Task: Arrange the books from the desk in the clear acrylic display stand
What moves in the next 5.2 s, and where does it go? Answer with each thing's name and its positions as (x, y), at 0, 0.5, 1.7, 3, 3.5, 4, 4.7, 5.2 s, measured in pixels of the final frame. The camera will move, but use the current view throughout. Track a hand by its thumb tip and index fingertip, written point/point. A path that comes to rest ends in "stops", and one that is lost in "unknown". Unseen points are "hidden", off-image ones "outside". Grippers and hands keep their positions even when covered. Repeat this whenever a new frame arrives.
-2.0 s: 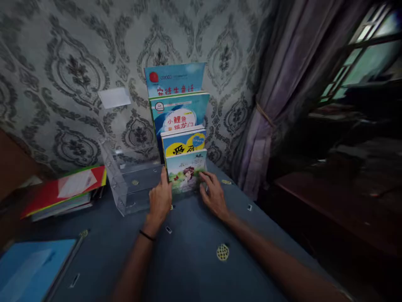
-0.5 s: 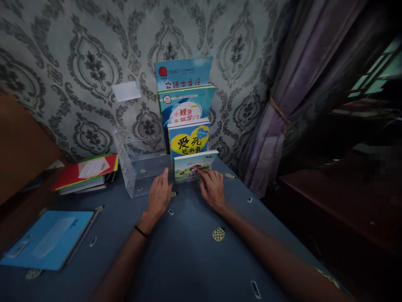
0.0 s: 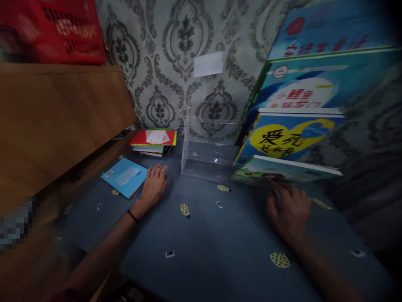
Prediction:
light blue book with girl in a straw hat: (126, 176) (126, 178) (172, 223) (191, 229) stops
left hand: (166, 179)/(167, 167) (145, 184)/(138, 173) (206, 251)/(216, 237) (185, 235)/(179, 232) (182, 195)/(190, 186) (182, 194)/(190, 186) (175, 215)/(184, 199) (164, 265)/(177, 225)
right hand: (269, 191)/(267, 179) (259, 198)/(252, 191) (211, 235)/(200, 215) (229, 204)/(223, 202) (186, 210)/(183, 200) (214, 213)/(209, 197) (214, 213)/(209, 198) (213, 212)/(208, 202)

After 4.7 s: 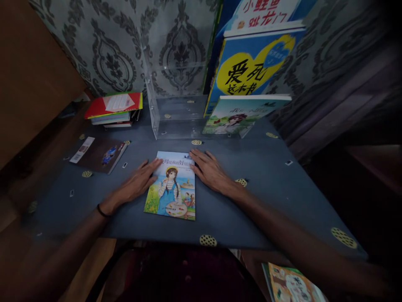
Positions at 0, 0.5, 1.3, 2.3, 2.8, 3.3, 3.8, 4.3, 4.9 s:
light blue book with girl in a straw hat: (171, 185) (172, 185) (170, 180) (170, 182) (169, 179) (169, 178) (161, 172) stops
left hand: (156, 177)/(162, 161) (152, 218)/(158, 184) (149, 173)/(150, 160) (175, 160)/(183, 154) (180, 177)/(188, 171) (175, 212)/(198, 213) (181, 195)/(195, 189) (158, 170)/(165, 165) (159, 171)/(166, 165)
right hand: (191, 166)/(185, 154) (190, 165)/(185, 158) (184, 174)/(179, 167) (189, 169)/(182, 156) (193, 160)/(188, 149) (190, 162)/(184, 156) (183, 164)/(175, 160) (167, 221)/(152, 214) (178, 219)/(165, 208)

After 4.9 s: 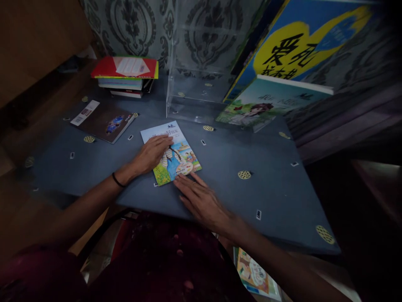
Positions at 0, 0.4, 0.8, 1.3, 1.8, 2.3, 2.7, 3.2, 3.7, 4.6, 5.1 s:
left hand: (167, 149)/(174, 144) (168, 149)/(174, 145) (171, 152)/(177, 146) (182, 147)/(187, 137) (166, 131)/(173, 125) (141, 126)/(149, 122) (138, 130)/(147, 119) (146, 128)/(153, 124) (182, 154)/(191, 153) (174, 183)/(192, 184) (143, 178)/(158, 182)
right hand: (181, 196)/(170, 184) (198, 186)/(187, 170) (200, 183)/(189, 170) (201, 183)/(190, 172) (199, 189)/(190, 179) (186, 167)/(174, 160) (144, 145)/(140, 139) (184, 132)/(175, 127) (187, 129)/(178, 124) (183, 131)/(176, 126) (181, 134)/(175, 128)

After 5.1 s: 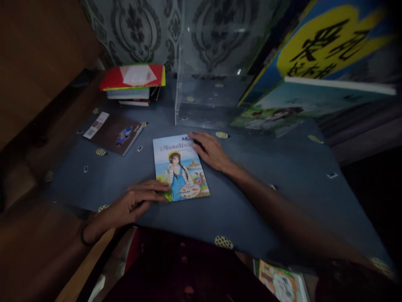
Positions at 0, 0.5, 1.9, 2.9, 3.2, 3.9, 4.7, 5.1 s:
light blue book with girl in a straw hat: (180, 167) (178, 170) (206, 158) (310, 125) (378, 79) (314, 99) (292, 103) (286, 104)
left hand: (154, 197)/(169, 201) (161, 167)/(161, 152) (182, 128)/(180, 127) (278, 108)/(247, 123) (326, 70)/(298, 86) (286, 87)/(271, 99) (272, 88)/(271, 79) (265, 92)/(262, 97)
right hand: (191, 145)/(185, 138) (184, 167)/(183, 151) (235, 145)/(214, 139) (368, 139)/(336, 135) outside (352, 102)/(338, 96) (320, 113)/(311, 109) (316, 113)/(304, 112)

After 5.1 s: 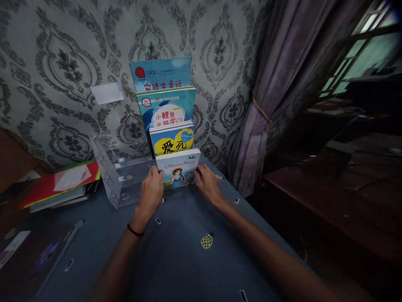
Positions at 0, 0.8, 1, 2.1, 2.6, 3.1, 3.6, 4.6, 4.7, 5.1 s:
left hand: (161, 171)/(162, 173) (162, 171)/(159, 169) (162, 173)/(160, 172) (157, 179)/(159, 170) (158, 179)/(158, 169) (157, 177)/(158, 170) (159, 175)/(158, 173) (161, 179)/(158, 178) (161, 180)/(158, 178) (149, 193)/(147, 189)
right hand: (195, 171)/(191, 171) (195, 169)/(191, 165) (194, 169)/(192, 163) (194, 169)/(192, 167) (194, 170)/(192, 166) (193, 173)/(195, 163) (193, 173)/(194, 163) (192, 175)/(198, 161) (192, 176)/(198, 162) (190, 184)/(200, 169)

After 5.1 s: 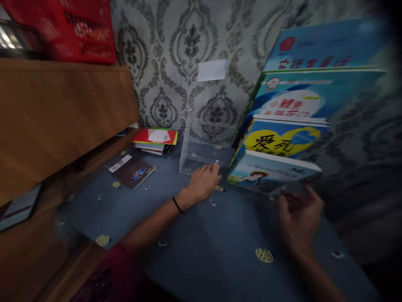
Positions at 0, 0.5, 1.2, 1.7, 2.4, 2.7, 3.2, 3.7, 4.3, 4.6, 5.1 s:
dark glossy book with blue front and gold title: (131, 170) (129, 170) (130, 172) (169, 211) (173, 213) (176, 209) (173, 211) (174, 210) (194, 193) (196, 218) (194, 224)
left hand: (219, 176)/(216, 172) (144, 180)/(136, 171) (136, 182)/(141, 176) (191, 242)/(200, 223) (167, 210)/(163, 188) (164, 207)/(162, 188) (166, 210)/(163, 189) (161, 230)/(174, 214) (167, 186)/(162, 193) (176, 196)/(167, 206) (176, 196)/(180, 192)
right hand: (273, 193)/(296, 185) (239, 202)/(239, 199) (237, 205)/(232, 202) (236, 207)/(229, 204) (197, 217)/(191, 212) (158, 217)/(160, 197) (189, 215)/(187, 199) (189, 214)/(187, 200) (227, 196)/(211, 188) (215, 198)/(209, 196) (203, 204)/(196, 199)

